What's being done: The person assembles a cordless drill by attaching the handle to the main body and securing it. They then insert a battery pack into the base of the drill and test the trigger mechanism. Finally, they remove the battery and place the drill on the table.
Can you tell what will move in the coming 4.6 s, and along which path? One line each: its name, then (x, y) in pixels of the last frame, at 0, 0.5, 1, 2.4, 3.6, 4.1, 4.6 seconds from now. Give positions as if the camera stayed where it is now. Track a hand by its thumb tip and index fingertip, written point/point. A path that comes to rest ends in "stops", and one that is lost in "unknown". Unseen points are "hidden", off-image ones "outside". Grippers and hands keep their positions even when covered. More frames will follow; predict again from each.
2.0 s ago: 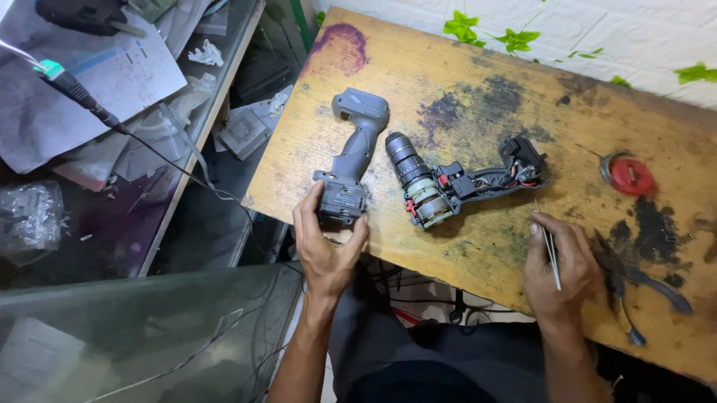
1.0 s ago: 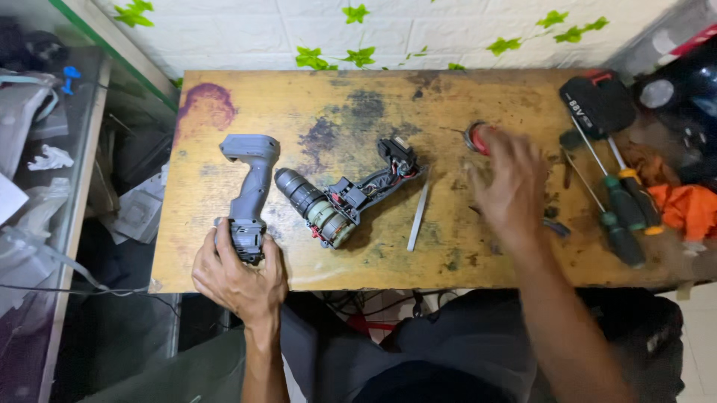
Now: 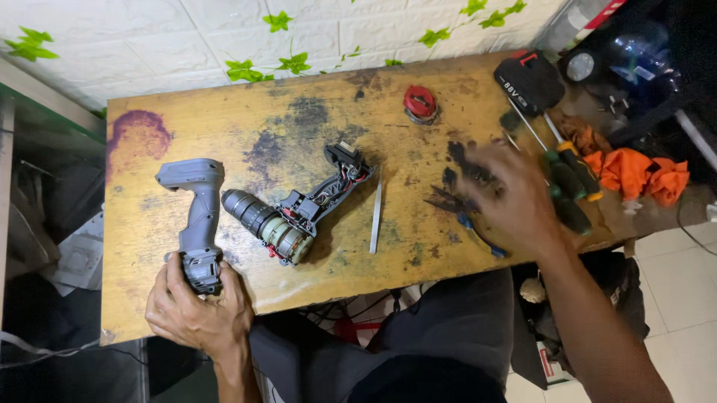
gray drill housing half: (199, 224) (203, 221) (206, 218) (294, 219) (296, 212) stops
blue-handled pliers: (465, 213) (471, 191) stops
left hand: (219, 262)/(176, 254) (219, 264)/(179, 255) (229, 260)/(181, 252) (278, 278)/(240, 231) (284, 276)/(234, 239) stops
right hand: (460, 183)/(465, 157) (469, 214)/(476, 181) (378, 233)/(379, 203) (331, 239)/(315, 191) (332, 210)/(291, 196) (327, 212)/(291, 199) (321, 191)/(301, 150)

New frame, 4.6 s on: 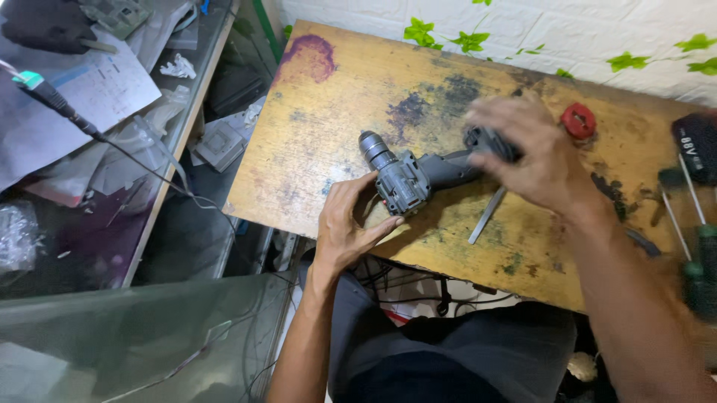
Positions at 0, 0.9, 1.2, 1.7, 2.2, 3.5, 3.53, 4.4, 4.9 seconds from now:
gray drill housing half: (441, 170) (449, 172) (448, 168) (450, 171) (449, 187) (449, 194) stops
cordless drill body with motor and chuck: (423, 177) (431, 180) (430, 177) (434, 181) (433, 194) stops
right hand: (472, 161)/(471, 117) (507, 123)/(487, 107) (501, 115)/(481, 101) (498, 122)/(479, 108) (521, 152)/(503, 133) (523, 166)/(508, 148) (523, 167)/(508, 148) (517, 168)/(502, 148) (514, 167)/(500, 147)

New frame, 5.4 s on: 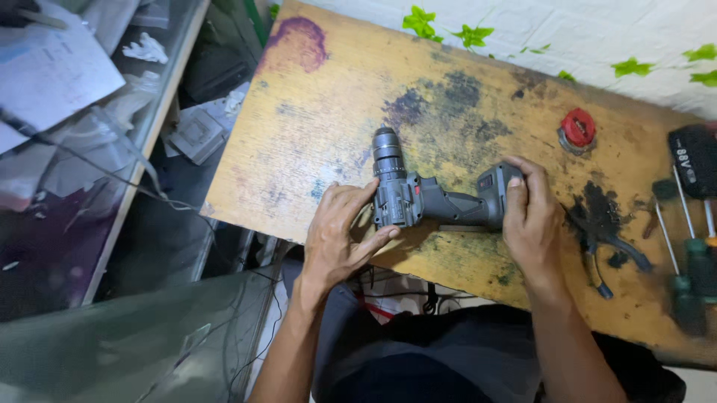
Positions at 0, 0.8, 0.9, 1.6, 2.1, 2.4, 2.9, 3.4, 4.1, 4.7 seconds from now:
gray drill housing half: (444, 204) (434, 207) (434, 204) (466, 212) (443, 227) (471, 244) (490, 249) (436, 217) (410, 222) (406, 231)
cordless drill body with motor and chuck: (426, 203) (413, 200) (416, 196) (457, 207) (423, 225) (448, 243) (465, 251) (416, 192) (404, 203) (404, 208)
left hand: (395, 231)/(375, 182) (420, 256)/(351, 175) (439, 245)/(380, 177) (462, 270)/(428, 202) (424, 242)/(398, 213) (433, 277)/(403, 232) (451, 289)/(424, 240) (421, 199)/(422, 191) (334, 179)/(423, 197) (355, 184)/(427, 215)
right hand: (522, 182)/(510, 157) (413, 232)/(422, 166) (431, 230)/(428, 172) (484, 210)/(483, 164) (517, 248)/(492, 175) (615, 202)/(515, 165) (622, 199)/(530, 175) (571, 217)/(499, 188) (417, 295)/(497, 248) (518, 345)/(474, 261)

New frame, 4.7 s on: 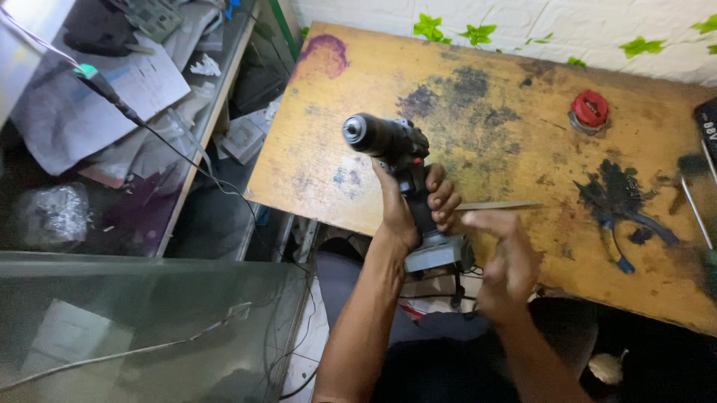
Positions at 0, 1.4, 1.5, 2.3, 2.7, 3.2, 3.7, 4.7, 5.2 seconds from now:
gray drill housing half: (412, 201) (449, 211) (452, 211) (460, 210) (466, 213) (472, 206) (492, 172) stops
cordless drill body with motor and chuck: (410, 181) (456, 192) (462, 191) (470, 192) (474, 197) (475, 190) (476, 160) stops
left hand: (366, 162)/(431, 186) (420, 157)/(463, 189) (435, 161)/(476, 188) (484, 212)/(480, 203) (486, 215)/(476, 202) (481, 220)/(459, 192) (471, 201)/(427, 166) (472, 216)/(428, 171) (476, 210)/(442, 170)
right hand: (500, 278)/(469, 219) (459, 187)/(473, 186) (465, 183)/(476, 184) (474, 193)/(476, 195) (487, 207)/(484, 205) (487, 193)/(472, 195) (467, 179)/(513, 123) (475, 160)/(499, 120) (472, 159)/(495, 125)

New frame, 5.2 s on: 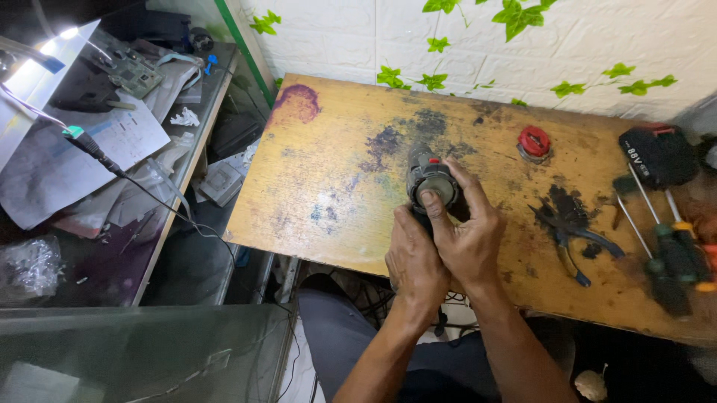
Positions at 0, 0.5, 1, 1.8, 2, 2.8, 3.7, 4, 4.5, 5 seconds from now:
cordless drill body with motor and chuck: (432, 190) (428, 189) (430, 193) (428, 200) (427, 200) (403, 195) (413, 198) (413, 196) (432, 182) (439, 169)
red drill end cap: (534, 141) (534, 141) (534, 141) (533, 139) (538, 138) (421, 188) (405, 189) (405, 190) (421, 159) (432, 144)
left hand: (443, 236)/(409, 200) (431, 228)/(398, 192) (405, 204)/(417, 152) (365, 182)/(405, 172) (366, 188)/(406, 175) (365, 180)/(406, 174) (358, 162)/(412, 167) (357, 163)/(412, 170) (438, 168)/(434, 137) (448, 161)/(438, 124)
right hand: (430, 190)/(447, 161) (409, 220)/(420, 201) (420, 221)/(439, 210) (514, 141)/(528, 122) (522, 147)/(538, 118) (398, 190)/(405, 163) (388, 208)/(399, 172) (390, 210)/(400, 175) (411, 186)/(424, 156) (435, 160)/(434, 136)

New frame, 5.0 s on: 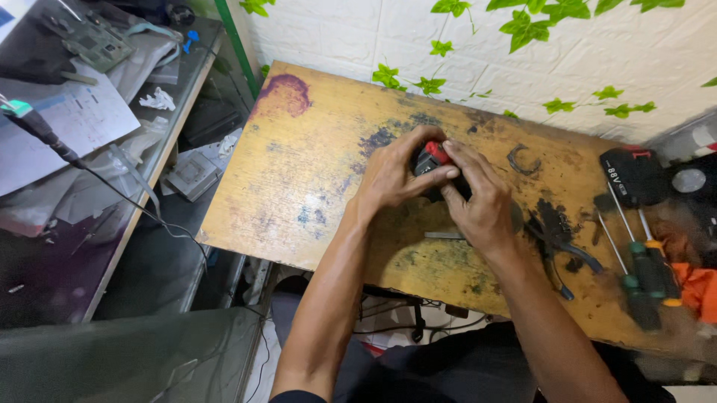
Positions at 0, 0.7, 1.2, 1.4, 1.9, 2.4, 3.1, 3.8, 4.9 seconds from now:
gray drill housing half: hidden hidden hidden hidden hidden hidden hidden (502, 168) (433, 187)
cordless drill body with motor and chuck: (446, 181) (441, 192) (439, 207) (443, 200) (454, 202) (458, 209) (475, 236) (478, 191) (431, 207)
red drill end cap: (436, 153) (436, 166) (429, 187) (435, 183) (440, 177) (465, 195) (479, 201) (497, 208) (427, 243)
left hand: (456, 174)/(446, 134) (453, 215)/(440, 138) (441, 225)/(432, 166) (444, 212)/(446, 152) (470, 189)/(435, 156) (476, 219)/(448, 151) (488, 263)/(469, 213) (509, 227)/(441, 166) (416, 165)/(438, 165)
right hand: (441, 172)/(443, 146) (451, 194)/(446, 168) (433, 214)/(431, 167) (434, 204)/(449, 160) (450, 208)/(460, 172) (475, 232)/(466, 182) (488, 173)/(441, 100) (437, 257)/(443, 239) (463, 259)/(448, 244)

